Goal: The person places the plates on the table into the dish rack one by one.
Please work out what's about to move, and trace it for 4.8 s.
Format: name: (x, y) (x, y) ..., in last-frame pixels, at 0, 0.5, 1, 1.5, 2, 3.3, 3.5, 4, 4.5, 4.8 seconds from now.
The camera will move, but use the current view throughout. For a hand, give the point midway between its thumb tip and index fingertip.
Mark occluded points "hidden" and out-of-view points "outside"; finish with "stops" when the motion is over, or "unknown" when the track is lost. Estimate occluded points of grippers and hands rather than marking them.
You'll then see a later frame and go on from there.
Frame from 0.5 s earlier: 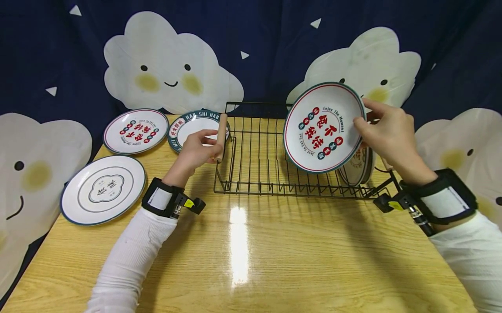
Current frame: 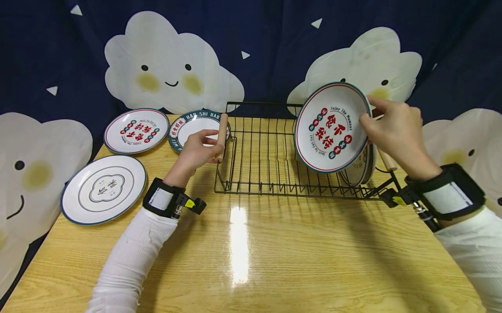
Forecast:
white plate with teal rim and red Chinese characters: (333, 128) (338, 128) (341, 129) (345, 128) (348, 130) (356, 133) (357, 135) (355, 139) (353, 144) (351, 146)
right hand: (365, 104) (366, 103) (367, 104) (374, 109) (377, 111) (381, 113) (380, 115) (378, 119) (374, 117) (371, 117)

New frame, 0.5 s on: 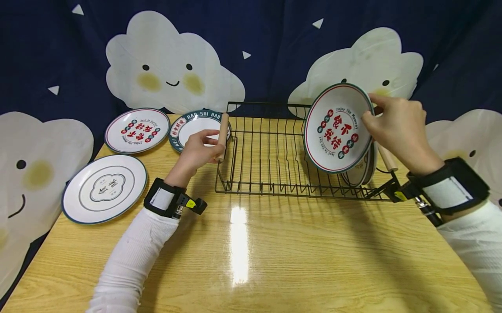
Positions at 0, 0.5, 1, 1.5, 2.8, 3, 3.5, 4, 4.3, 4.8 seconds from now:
white plate with teal rim and red Chinese characters: (339, 128) (342, 129) (346, 129) (349, 130) (357, 134) (358, 136) (356, 139) (354, 145) (351, 146) (348, 147)
right hand: (367, 103) (368, 104) (376, 110) (378, 111) (383, 113) (381, 115) (379, 120) (375, 118) (372, 117) (367, 118)

